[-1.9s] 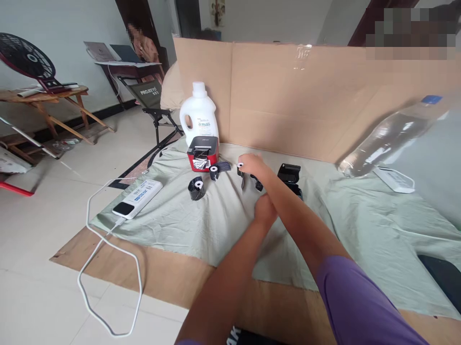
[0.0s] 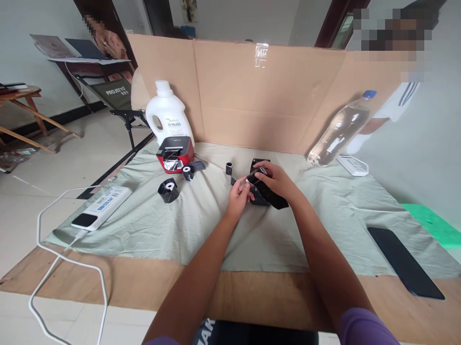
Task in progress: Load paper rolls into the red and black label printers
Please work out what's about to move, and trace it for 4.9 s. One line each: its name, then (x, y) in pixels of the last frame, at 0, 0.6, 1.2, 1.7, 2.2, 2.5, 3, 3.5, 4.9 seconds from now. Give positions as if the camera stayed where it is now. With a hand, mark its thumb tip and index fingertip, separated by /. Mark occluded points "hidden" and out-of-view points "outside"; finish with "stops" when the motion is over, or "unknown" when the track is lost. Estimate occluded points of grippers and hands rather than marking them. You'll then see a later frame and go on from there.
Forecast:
black paper roll with white inner layers: (256, 177) (262, 174) (271, 175) (279, 175) (275, 177) (265, 184) (251, 185) (245, 189) (262, 184)
left hand: (251, 182)/(248, 177) (248, 180)/(246, 181) (244, 179)/(245, 181) (241, 180)/(240, 175) (244, 179)/(242, 183) (241, 179)/(247, 183) (226, 179)/(240, 176) (226, 179)/(241, 175) (248, 184)/(247, 181)
right hand: (256, 174)/(253, 170) (268, 168)/(265, 166) (271, 171)/(268, 171) (281, 170)/(279, 171) (277, 170)/(276, 172) (262, 175)/(264, 179) (250, 173)/(250, 178) (243, 179)/(240, 184) (264, 178)/(262, 175)

